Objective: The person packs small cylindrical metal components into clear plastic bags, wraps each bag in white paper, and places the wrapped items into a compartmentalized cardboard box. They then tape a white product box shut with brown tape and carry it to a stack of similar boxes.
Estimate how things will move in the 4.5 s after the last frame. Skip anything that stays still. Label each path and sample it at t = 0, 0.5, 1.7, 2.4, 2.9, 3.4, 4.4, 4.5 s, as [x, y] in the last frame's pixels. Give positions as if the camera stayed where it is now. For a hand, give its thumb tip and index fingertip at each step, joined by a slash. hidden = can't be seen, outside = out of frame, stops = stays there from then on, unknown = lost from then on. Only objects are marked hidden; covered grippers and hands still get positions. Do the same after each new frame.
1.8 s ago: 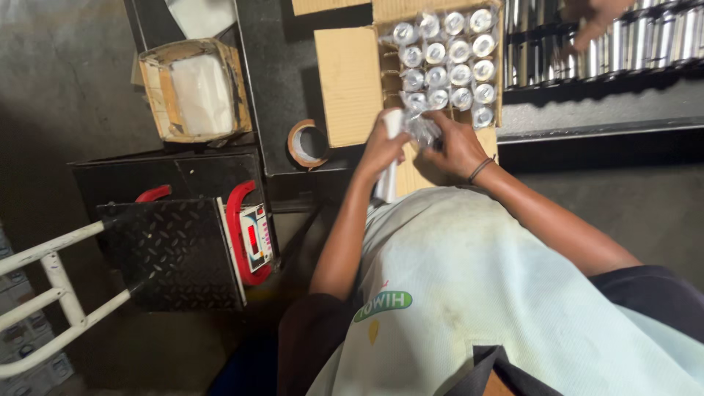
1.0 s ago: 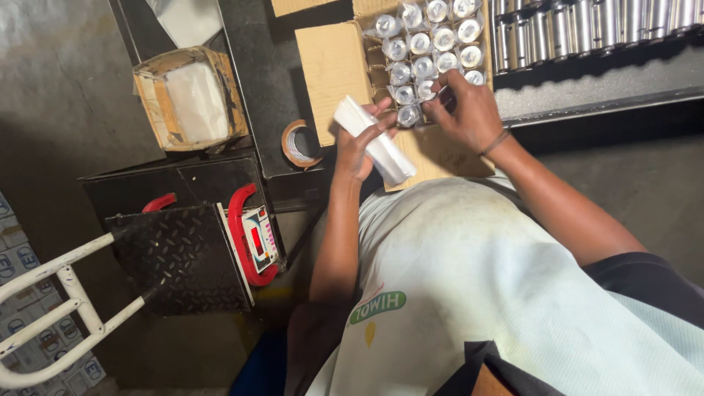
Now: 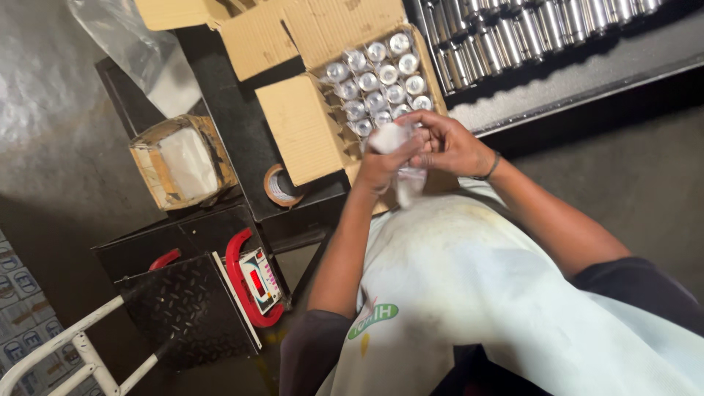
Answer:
folded white bundle of plastic bags: [396, 160] [365, 136] [388, 154] [355, 176] [390, 152] [354, 133] [369, 173] [369, 172]
shiny metal cylinder: hidden [467, 84] [385, 137] [365, 146] [352, 153] stops
clear plastic bag: [411, 171] [361, 122] [369, 145] [359, 149] [352, 152] hidden hidden hidden
clear plastic bag: hidden hidden hidden hidden [414, 148] [377, 111] [395, 134] [395, 134]
left hand: [412, 142]/[410, 127] [380, 128]/[373, 127] [394, 152]/[391, 142] [347, 157]/[352, 145] [406, 129]/[401, 127] [368, 121]/[363, 124] [368, 148]/[375, 139] [367, 146]/[373, 136]
right hand: [424, 158]/[408, 122] [465, 93]/[475, 99] [403, 124]/[395, 122] [372, 147]/[368, 131] [407, 137]/[397, 101] unknown

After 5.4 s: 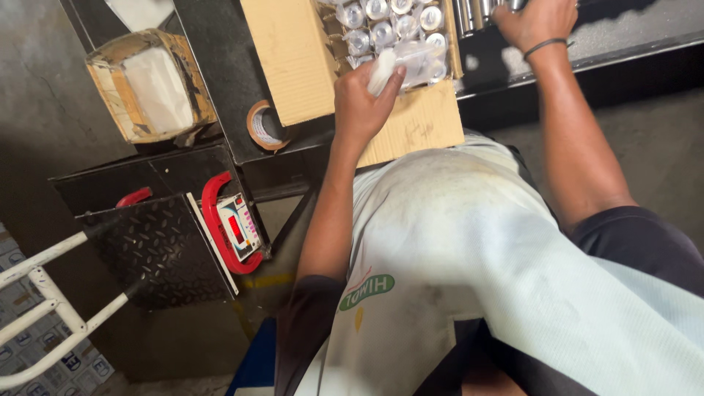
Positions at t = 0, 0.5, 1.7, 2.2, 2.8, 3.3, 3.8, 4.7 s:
folded white bundle of plastic bags: [382, 74] [399, 94] [393, 84] [407, 92] [368, 65] [343, 117] [348, 122] [351, 79]
shiny metal cylinder: hidden hidden hidden hidden [502, 8] [377, 77] hidden hidden
clear plastic bag: [418, 63] [435, 80] hidden hidden hidden hidden hidden hidden
clear plastic bag: hidden hidden [432, 72] [438, 101] [404, 62] [375, 80] hidden hidden
left hand: [401, 71]/[391, 75] [424, 68]/[430, 70] [411, 51]/[412, 53] [439, 70]/[426, 64] [387, 50]/[382, 54] [327, 82]/[338, 84] [338, 98]/[345, 83] [369, 66]/[362, 79]

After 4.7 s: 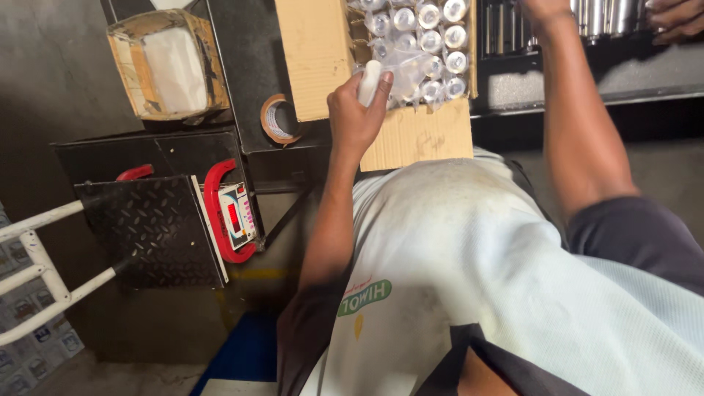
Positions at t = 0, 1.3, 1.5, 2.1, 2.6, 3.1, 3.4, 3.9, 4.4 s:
folded white bundle of plastic bags: [370, 85] [354, 128] [384, 119] [364, 81] [406, 89] [349, 133] [363, 135] [370, 100] [387, 71]
shiny metal cylinder: hidden hidden hidden [544, 6] [432, 86] [360, 31] stops
clear plastic bag: [405, 73] [360, 53] [360, 53] [360, 53] [360, 53] hidden hidden hidden hidden
clear plastic bag: hidden hidden [389, 90] [397, 76] [413, 71] [358, 33] stops
left hand: [389, 75]/[379, 87] [359, 103]/[364, 92] [366, 90]/[371, 77] [385, 76]/[373, 78] [408, 84]/[405, 73] [342, 94]/[349, 95] [358, 108]/[369, 99] [376, 68]/[384, 53] [402, 73]/[393, 64]
right hand: outside/[506, 2] [374, 71]/[365, 53] [397, 77]/[404, 74] [499, 2]/outside [446, 97]/[440, 80] [361, 51]/[353, 22] [352, 39]/[350, 18] [408, 68]/[414, 70] [429, 87]/[435, 63]

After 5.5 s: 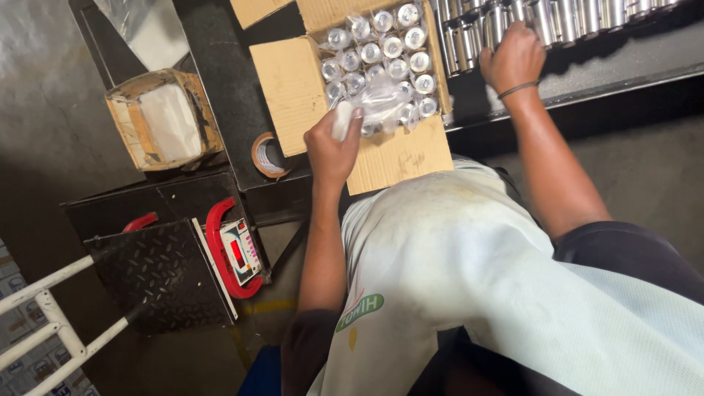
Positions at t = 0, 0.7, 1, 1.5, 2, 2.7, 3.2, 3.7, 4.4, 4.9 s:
white cardboard box with compartments: [376, 73] [376, 73] [376, 73] [376, 73] [376, 73] [383, 86] [363, 128] [353, 136] [366, 130] [374, 129]
folded white bundle of plastic bags: [342, 122] [371, 108] [371, 128] [339, 171] [335, 167] [346, 164] [285, 143] [329, 155] [340, 157] [372, 160]
shiny metal cylinder: [520, 22] [436, 97] [385, 107] [291, 62] [290, 75] [288, 97] [288, 97] hidden hidden hidden
clear plastic bag: [382, 101] [375, 104] [372, 125] [271, 75] [278, 84] [288, 97] [288, 97] hidden hidden hidden
left hand: [359, 111]/[351, 112] [389, 99]/[383, 102] [379, 101]/[381, 98] [336, 138]/[340, 146] [345, 163]/[340, 165] [362, 138]/[358, 137] [327, 146]/[257, 121] [346, 147]/[337, 112] [364, 143]/[349, 124] [393, 149]/[384, 124]
right hand: [487, 49]/[512, 37] [452, 97]/[444, 84] [405, 97]/[398, 91] [321, 56]/[312, 37] unknown

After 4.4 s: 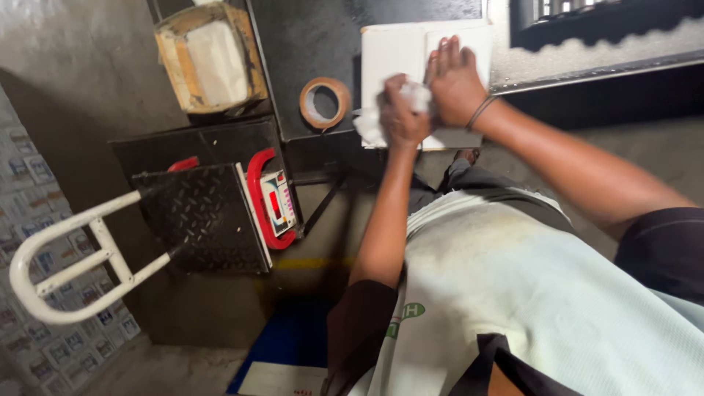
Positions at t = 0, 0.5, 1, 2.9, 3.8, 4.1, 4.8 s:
white cardboard box with compartments: [424, 84] [434, 82] [432, 85] [424, 88] [445, 80] [445, 80] [470, 90]
brown tape roll: [324, 103] [326, 108] [439, 75] hidden [407, 152] [372, 175] [315, 114]
folded white bundle of plastic bags: [391, 112] [425, 117] [402, 129] hidden [358, 197] [344, 207] [408, 165]
left hand: [419, 99]/[406, 75] [452, 107]/[445, 77] [442, 106]/[432, 85] [426, 131]/[419, 135] [370, 175]/[370, 175] [349, 179]/[350, 179] [424, 141]/[419, 144]
right hand: [433, 100]/[433, 38] [330, 136]/[322, 126] [458, 100]/[464, 58] [359, 64]/[363, 37] [403, 141]/[410, 142] [377, 185]/[375, 161] [512, 18]/[511, 16]

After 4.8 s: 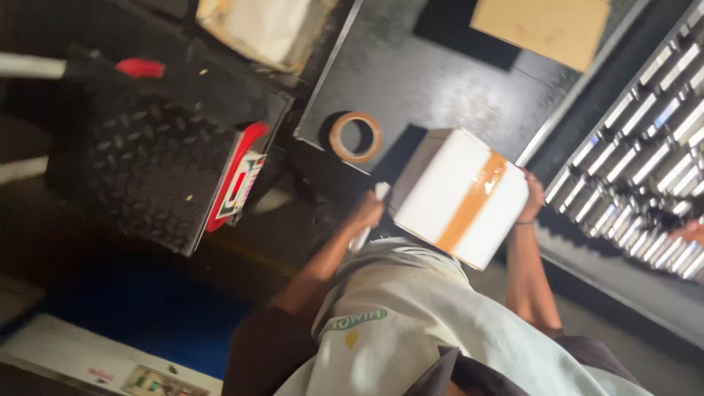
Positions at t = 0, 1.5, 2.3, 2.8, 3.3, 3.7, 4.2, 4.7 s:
white cardboard box with compartments: [458, 198] [190, 142] [267, 188] [426, 353] outside outside outside outside
folded white bundle of plastic bags: [370, 216] [112, 219] [280, 234] [483, 351] [533, 395] outside outside outside
left hand: [396, 206]/[388, 204] [115, 203]/[124, 193] [285, 221]/[284, 219] [467, 360]/[459, 343] outside outside outside outside
right hand: [513, 172]/[511, 168] [211, 64]/[212, 68] [193, 172]/[191, 167] outside outside outside outside outside

